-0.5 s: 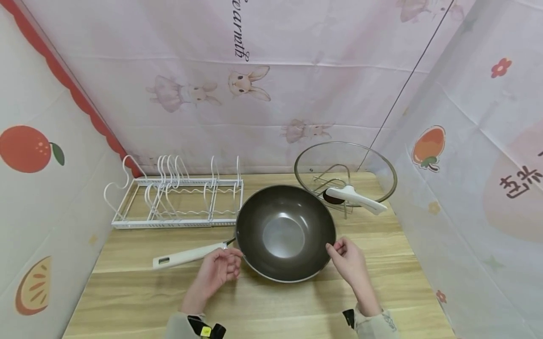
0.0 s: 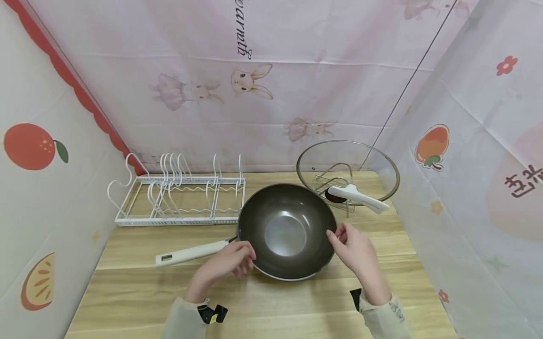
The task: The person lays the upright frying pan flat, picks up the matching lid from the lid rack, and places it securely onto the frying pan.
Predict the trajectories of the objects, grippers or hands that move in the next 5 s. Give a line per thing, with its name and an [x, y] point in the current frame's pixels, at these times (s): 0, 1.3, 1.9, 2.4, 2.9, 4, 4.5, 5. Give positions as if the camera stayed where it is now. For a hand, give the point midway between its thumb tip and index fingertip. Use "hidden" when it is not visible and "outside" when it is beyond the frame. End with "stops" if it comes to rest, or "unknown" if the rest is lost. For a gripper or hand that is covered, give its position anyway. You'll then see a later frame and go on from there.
glass lid with white handle: [348, 172] [348, 172] [348, 173] [348, 173] [348, 172] [350, 172] [351, 170] [357, 165]
left hand: [250, 253] [304, 185] [321, 186] [324, 190] [325, 191] [327, 195] stops
right hand: [329, 234] [357, 191] [351, 195] [349, 197] [349, 197] [349, 197] [351, 196] [356, 198]

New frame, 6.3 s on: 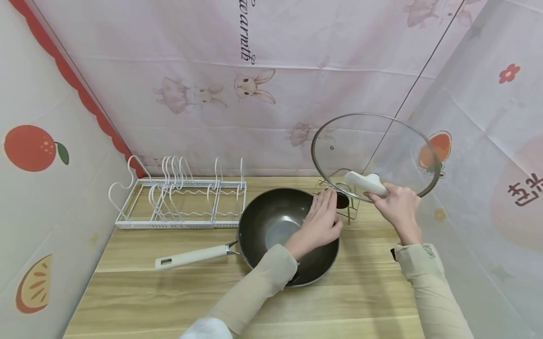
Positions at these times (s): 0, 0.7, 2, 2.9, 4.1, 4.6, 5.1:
glass lid with white handle: [376, 158] [388, 158] [381, 173] [354, 178] [321, 190] [312, 199] [304, 213]
left hand: [332, 203] [306, 215] [215, 252] stops
right hand: [370, 192] [381, 201] [377, 228] [355, 239] [335, 236] [333, 232] [322, 231]

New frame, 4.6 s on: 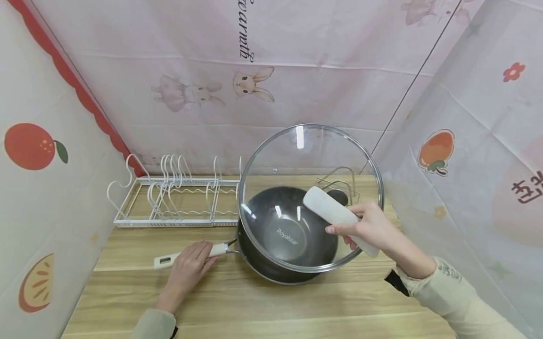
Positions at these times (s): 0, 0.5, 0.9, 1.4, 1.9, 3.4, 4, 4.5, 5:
glass lid with white handle: [311, 198] [302, 212] [298, 219] [297, 224] [295, 227] [286, 234] stops
right hand: [331, 231] [320, 230] [318, 232] [313, 234] [307, 237] [293, 240] [295, 240] [296, 237] [300, 235]

